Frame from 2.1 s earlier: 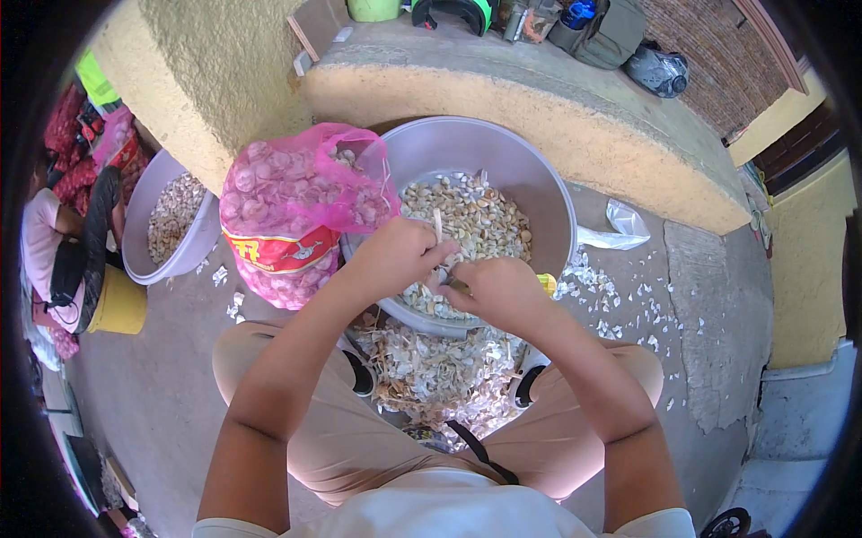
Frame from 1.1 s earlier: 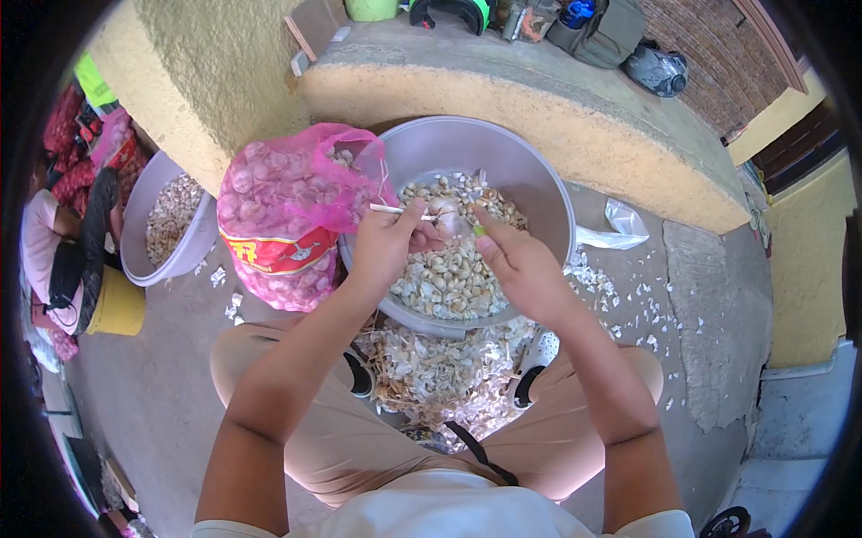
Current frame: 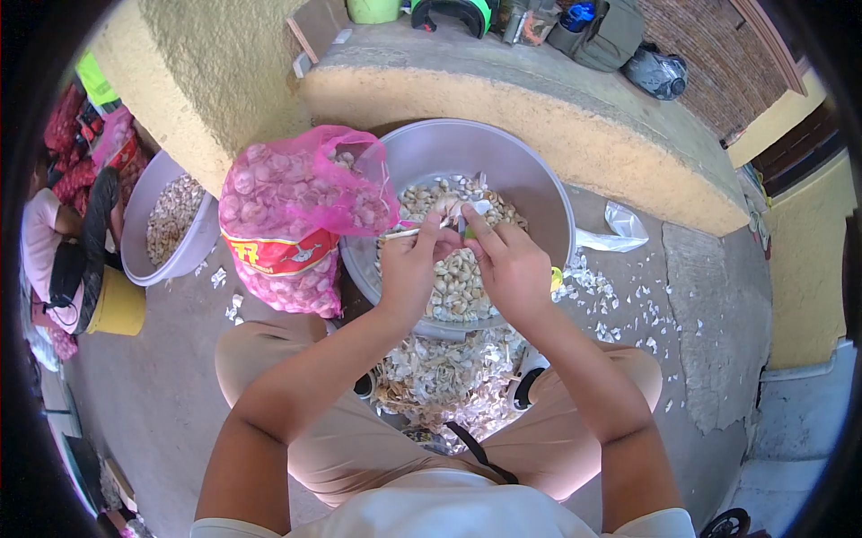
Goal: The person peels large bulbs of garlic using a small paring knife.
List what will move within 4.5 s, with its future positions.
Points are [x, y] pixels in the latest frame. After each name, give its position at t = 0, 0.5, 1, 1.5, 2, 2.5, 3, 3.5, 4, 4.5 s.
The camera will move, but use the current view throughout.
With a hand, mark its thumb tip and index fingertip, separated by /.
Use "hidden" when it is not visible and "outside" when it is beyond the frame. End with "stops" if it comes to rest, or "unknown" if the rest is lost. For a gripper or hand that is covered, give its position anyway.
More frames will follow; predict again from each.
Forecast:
yellow-green utility knife: [504, 250] [499, 247] [501, 253] [507, 251] [505, 251] [521, 234] [510, 267] [506, 259] stops
left hand: [431, 212]/[455, 236] [433, 220]/[455, 249] [431, 215]/[450, 243] [447, 226]/[454, 252] [448, 226]/[457, 249] [436, 219]/[452, 244] [415, 213]/[423, 242] [429, 226]/[442, 255] stops
right hand: [469, 248]/[469, 211] [471, 241]/[470, 211] [467, 251]/[472, 209] [475, 250]/[480, 213] [475, 243]/[478, 220] [501, 224]/[501, 210] [481, 279]/[468, 243] [475, 262]/[474, 215] stops

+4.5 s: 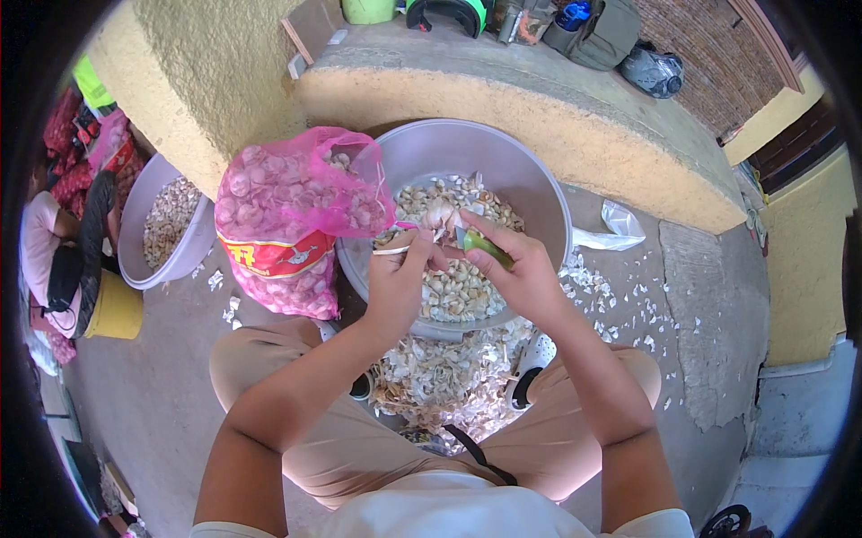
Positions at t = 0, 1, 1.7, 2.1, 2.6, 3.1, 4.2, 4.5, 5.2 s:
yellow-green utility knife: [501, 257] [500, 251] [500, 252] [498, 255] [517, 252] [504, 265] [508, 278] [498, 282] [472, 280]
garlic bulb with long stem: [442, 221] [440, 223] [440, 224] [441, 223] [445, 218] [475, 238] [473, 274] [470, 277] [446, 271]
left hand: [425, 231]/[439, 260] [434, 239]/[446, 267] [434, 239]/[446, 269] [434, 240]/[446, 269] [433, 236]/[445, 261] [458, 258]/[461, 276] [454, 277]/[449, 267] [461, 274]/[460, 272] [432, 258]/[434, 287]
right hand: [470, 257]/[466, 215] [468, 251]/[465, 215] [470, 253]/[467, 214] [468, 252]/[468, 219] [478, 228]/[483, 211] [481, 230]/[471, 253] [467, 289]/[480, 266] [457, 297]/[474, 265] [435, 283]/[450, 262]

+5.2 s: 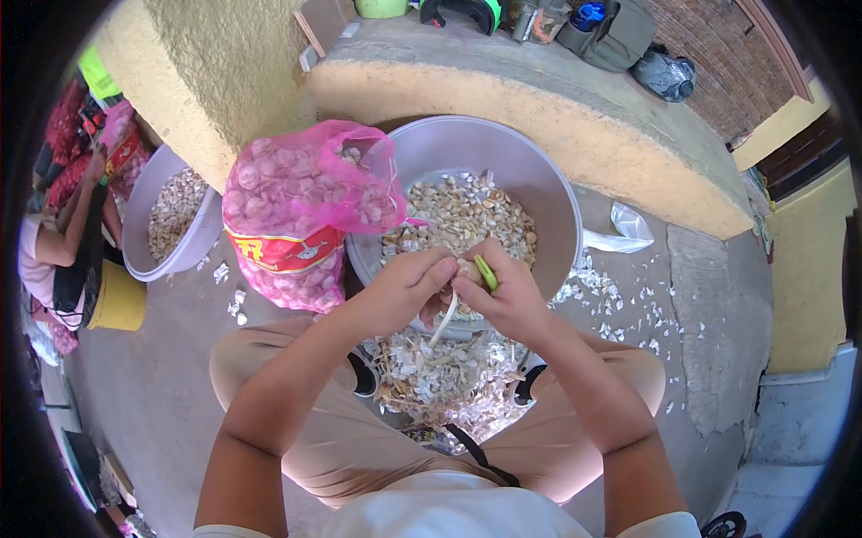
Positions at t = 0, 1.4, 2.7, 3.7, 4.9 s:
yellow-green utility knife: [492, 282] [487, 262] [499, 259] [503, 271] [514, 269]
garlic bulb with long stem: [465, 273] [468, 266] [475, 262] [478, 279] [487, 274]
left hand: [452, 259]/[452, 288] [431, 231]/[455, 235] [449, 268]/[453, 259] [453, 289]/[456, 291] [470, 272]/[458, 283]
right hand: [454, 285]/[469, 264] [443, 281]/[467, 258] [459, 276]/[469, 254] [463, 301]/[473, 284] [467, 285]/[477, 274]

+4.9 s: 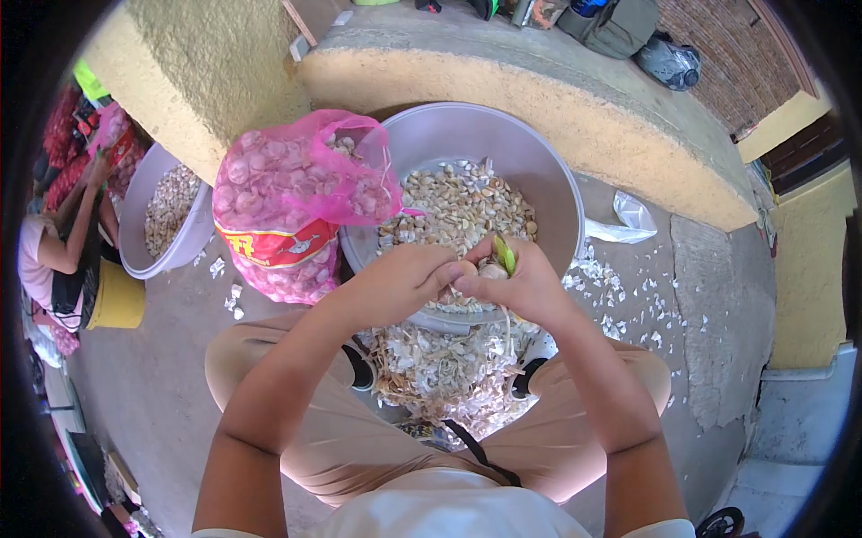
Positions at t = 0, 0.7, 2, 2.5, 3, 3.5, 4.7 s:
yellow-green utility knife: [509, 266] [509, 272] [501, 274] [498, 267] [490, 277] [506, 284] [515, 283]
left hand: [461, 270]/[450, 281] [460, 251]/[466, 276] [453, 282]/[453, 253] [446, 287]/[445, 259] [449, 295]/[442, 288] [462, 302]/[452, 287] [470, 277]/[460, 297]
right hand: [458, 284]/[470, 271] [473, 260]/[476, 259] [456, 265]/[463, 263] [454, 277]/[464, 266] [455, 302]/[469, 291] [464, 295]/[473, 291] [470, 299]/[478, 295]

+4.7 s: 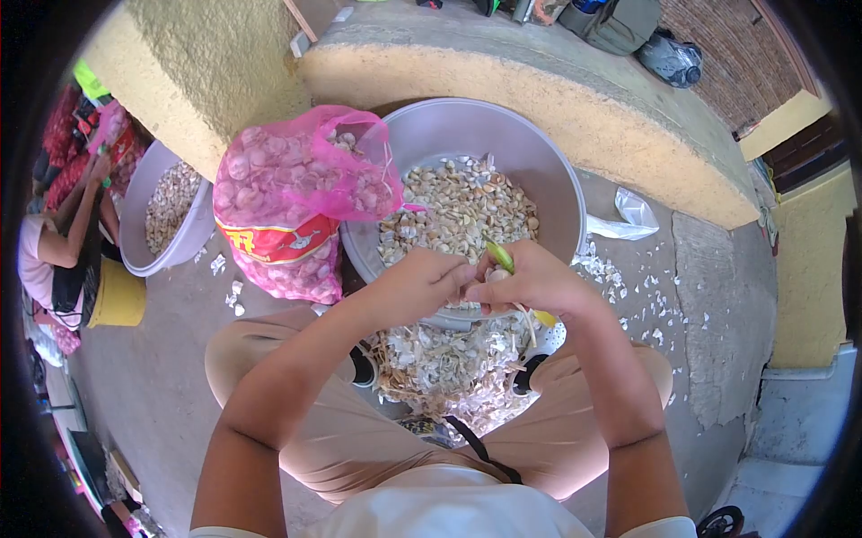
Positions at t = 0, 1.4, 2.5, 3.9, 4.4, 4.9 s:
yellow-green utility knife: [517, 278] [523, 240] [515, 236] [500, 248] [488, 249] [489, 245]
garlic bulb with long stem: [490, 276] [500, 228] [483, 237] [469, 248] [464, 247] [460, 249]
left hand: [471, 272]/[462, 293] [416, 200]/[449, 229] [439, 213]/[455, 282] [454, 228]/[475, 247] [435, 215]/[458, 211] [453, 224]/[450, 242]
right hand: [472, 295]/[480, 290] [487, 214]/[487, 208] [465, 240]/[467, 235] [464, 254]/[469, 247] [451, 258]/[461, 241] [459, 237]/[462, 244]

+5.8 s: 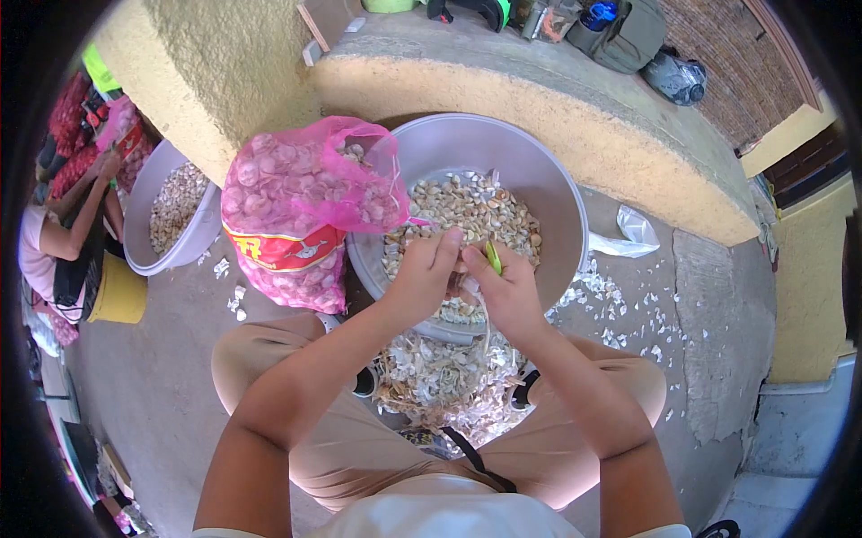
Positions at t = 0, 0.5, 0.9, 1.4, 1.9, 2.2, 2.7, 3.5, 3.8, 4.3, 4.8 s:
yellow-green utility knife: [497, 268] [502, 277] [509, 275] [511, 287] [525, 265] [503, 278] [500, 276] [535, 278] [509, 278] [511, 281] [532, 278]
garlic bulb with long stem: [466, 276] [484, 267] [488, 264] [513, 249] [514, 246] [487, 261] [478, 257] [516, 248] [481, 253] [469, 268] [508, 270]
left hand: [456, 224]/[472, 264] [458, 212]/[475, 241] [465, 219]/[467, 250] [445, 214]/[447, 243] [442, 335]/[445, 313] [483, 285]/[474, 255] [454, 216]/[449, 253] [439, 366]/[428, 351] [488, 260]/[465, 268] [472, 275]/[460, 286] [455, 260]/[463, 260]
right hand: [467, 252]/[461, 264] [488, 236]/[471, 251] [480, 234]/[476, 247] [520, 225]/[490, 234] [515, 211]/[505, 220] [485, 232]/[483, 250] [492, 224]/[481, 252] [538, 224]/[516, 232] [490, 238]/[487, 239] [478, 260]/[473, 265] [496, 257]/[492, 260]

